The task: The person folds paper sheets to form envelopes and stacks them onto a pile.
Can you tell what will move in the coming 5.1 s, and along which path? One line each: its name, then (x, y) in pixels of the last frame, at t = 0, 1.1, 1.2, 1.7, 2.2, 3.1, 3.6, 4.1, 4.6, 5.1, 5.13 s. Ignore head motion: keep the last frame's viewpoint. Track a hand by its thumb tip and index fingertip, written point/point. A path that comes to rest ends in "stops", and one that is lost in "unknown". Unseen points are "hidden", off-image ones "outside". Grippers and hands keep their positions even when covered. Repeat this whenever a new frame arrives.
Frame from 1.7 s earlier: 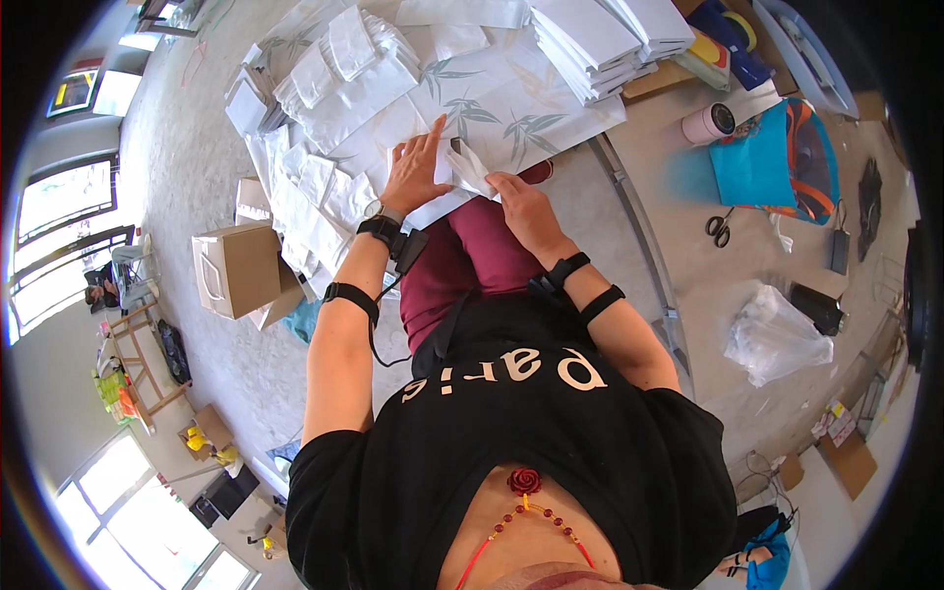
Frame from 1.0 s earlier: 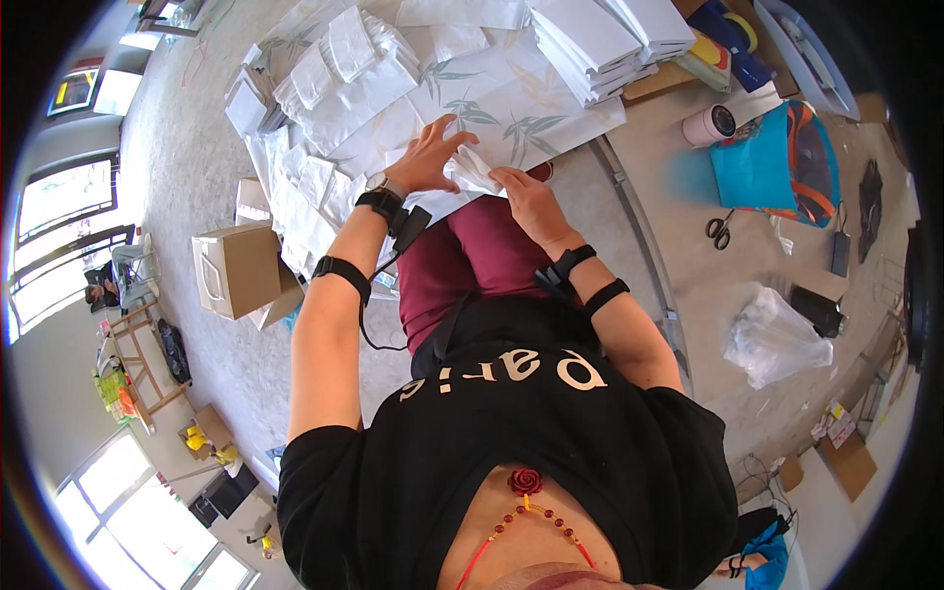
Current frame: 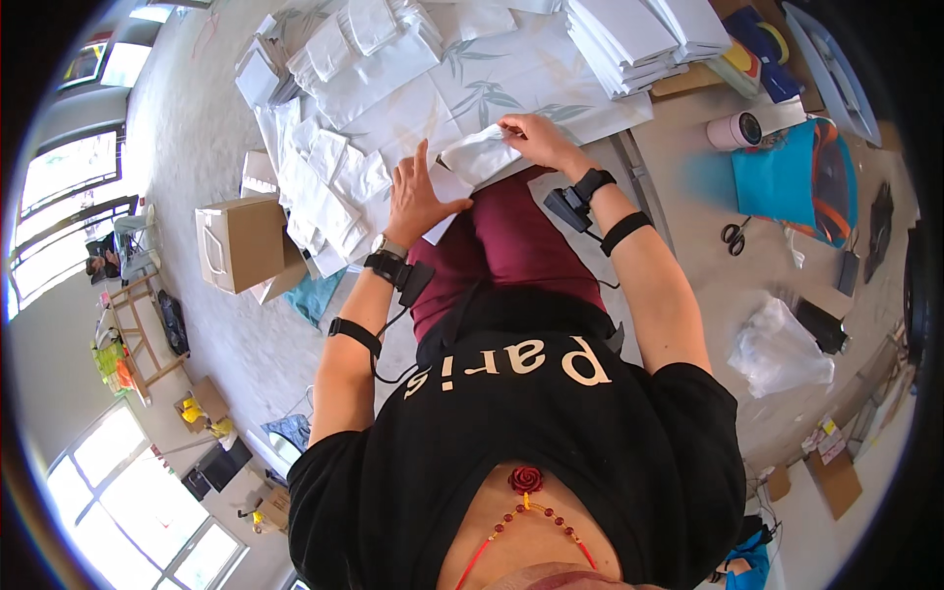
left hand: (461, 197)/(423, 137) (464, 163)/(458, 146) (465, 166)/(460, 146) (464, 173)/(460, 141) (470, 183)/(456, 139) (442, 176)/(447, 154) (469, 231)/(415, 169) (455, 221)/(411, 169) (458, 211)/(417, 155) stops
right hand: (502, 137)/(497, 128) (506, 137)/(496, 126) (505, 137)/(495, 127) (501, 138)/(491, 126) (498, 137)/(487, 124) (493, 141)/(482, 131) (485, 142)/(470, 135) (477, 144)/(467, 139) (478, 144)/(475, 139) (481, 159)/(480, 157) (482, 160)/(481, 158)

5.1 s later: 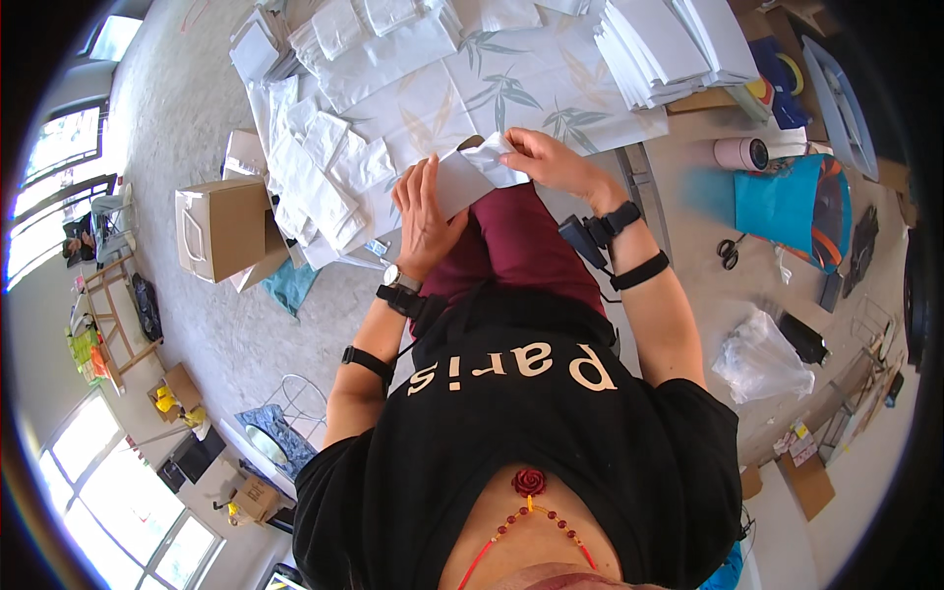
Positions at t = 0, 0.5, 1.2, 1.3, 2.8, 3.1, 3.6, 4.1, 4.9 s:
white paper envelope: (459, 183) (469, 178) (479, 160) (478, 160) (454, 135) (447, 145) (440, 130) stops
folded white plastic bag: (497, 162) (505, 157) (508, 145) (509, 145) (461, 120) (454, 133) (447, 118) hidden hidden
left hand: (459, 205)/(432, 154) (468, 205)/(447, 147) (474, 189)/(458, 120) (474, 189)/(458, 120) (448, 146)/(430, 118) (447, 152)/(428, 126) (430, 129)/(434, 125) stops
right hand: (500, 160)/(496, 157) (512, 155)/(514, 151) (510, 139)/(514, 134) (511, 138)/(516, 134) (477, 138)/(477, 109) (467, 143)/(472, 111) (468, 117)/(465, 118) stops

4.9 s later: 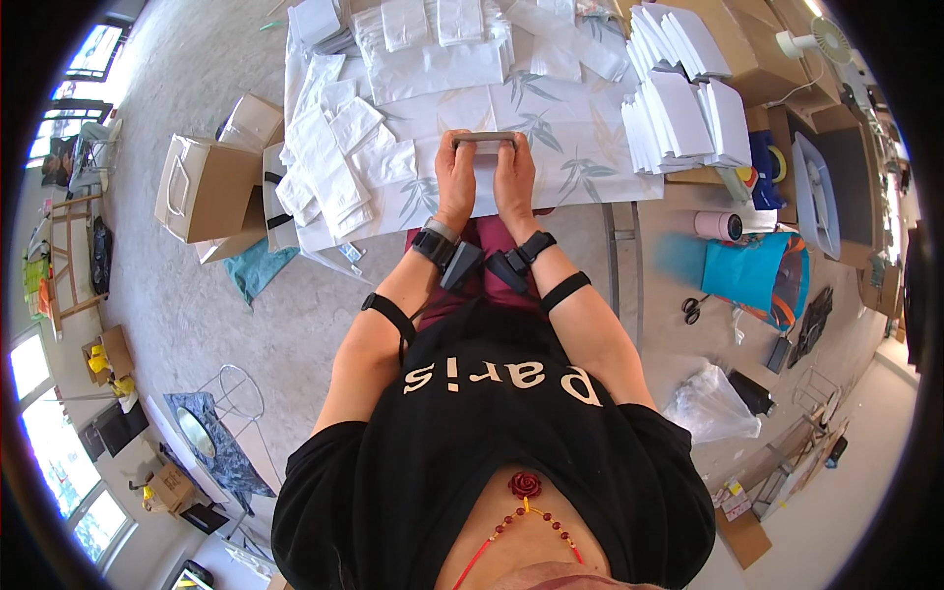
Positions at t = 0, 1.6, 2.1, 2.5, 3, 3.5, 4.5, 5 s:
white paper envelope: (485, 142) (506, 275) stops
left hand: (468, 141)/(473, 138) (490, 261)/(484, 228) (486, 263)/(490, 237) (482, 248)/(487, 244) (481, 241)/(479, 234) (483, 248)/(486, 244) (485, 241)/(490, 237) (490, 241)/(489, 239)
right hand: (506, 141)/(499, 139) (521, 260)/(538, 233) (525, 264)/(527, 246) (529, 246)/(522, 247) (525, 241)/(526, 232) (525, 250)/(522, 246) (520, 243)/(518, 238) (518, 243)/(518, 242)

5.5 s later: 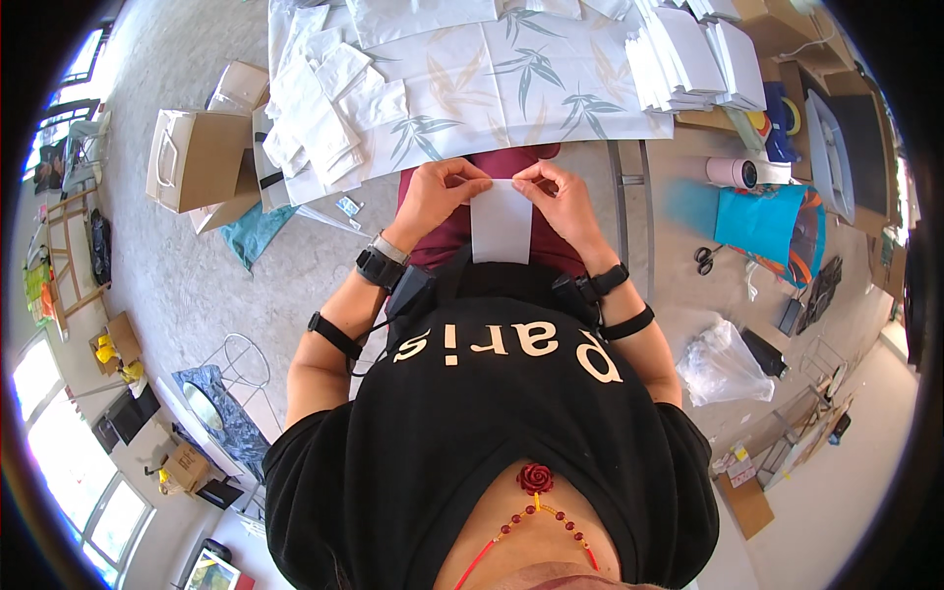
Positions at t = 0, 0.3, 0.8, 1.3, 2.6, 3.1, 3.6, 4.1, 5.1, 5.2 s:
white paper envelope: (500, 221) (503, 220) (503, 223) (504, 222) (504, 222) (500, 226) (502, 223) (504, 228) outside outside
left hand: (486, 184)/(486, 183) (492, 181)/(495, 179) (491, 186)/(494, 180) (500, 184)/(496, 180) (497, 184)/(498, 180) (485, 193)/(492, 184) (481, 202)/(493, 183) (484, 206)/(496, 190) (473, 127)/(472, 100) (473, 128)/(472, 101)
right hand: (517, 184)/(517, 183) (519, 184)/(518, 182) (522, 189)/(519, 183) (524, 185)/(521, 184) (532, 187)/(522, 183) (530, 200)/(519, 184) (526, 203)/(516, 183) (525, 202)/(518, 191) outside outside

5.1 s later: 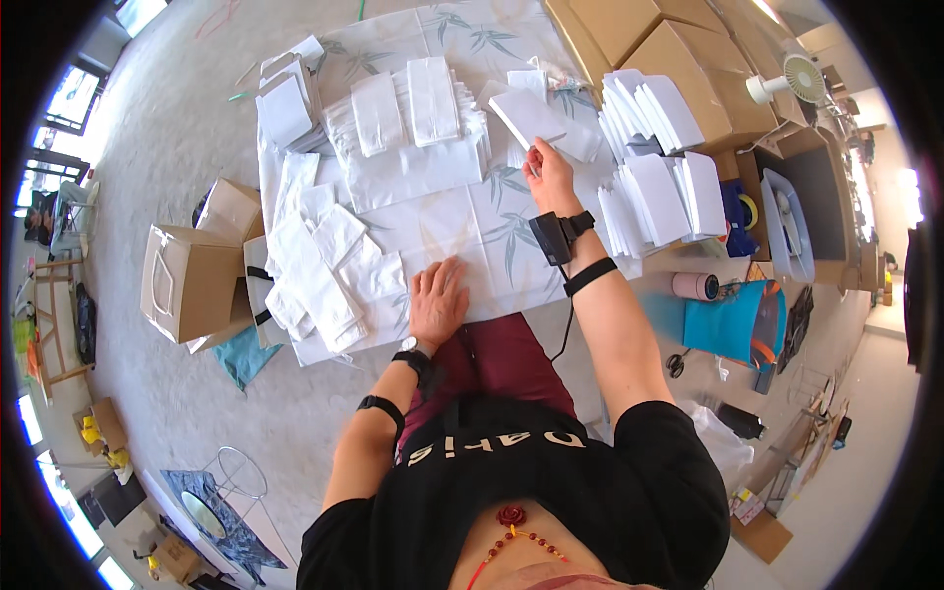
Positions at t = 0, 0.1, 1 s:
white paper envelope: (527, 117) (529, 108) (588, 93)
right hand: (536, 141)/(537, 144) (537, 128)/(537, 132) (577, 111)/(588, 116)

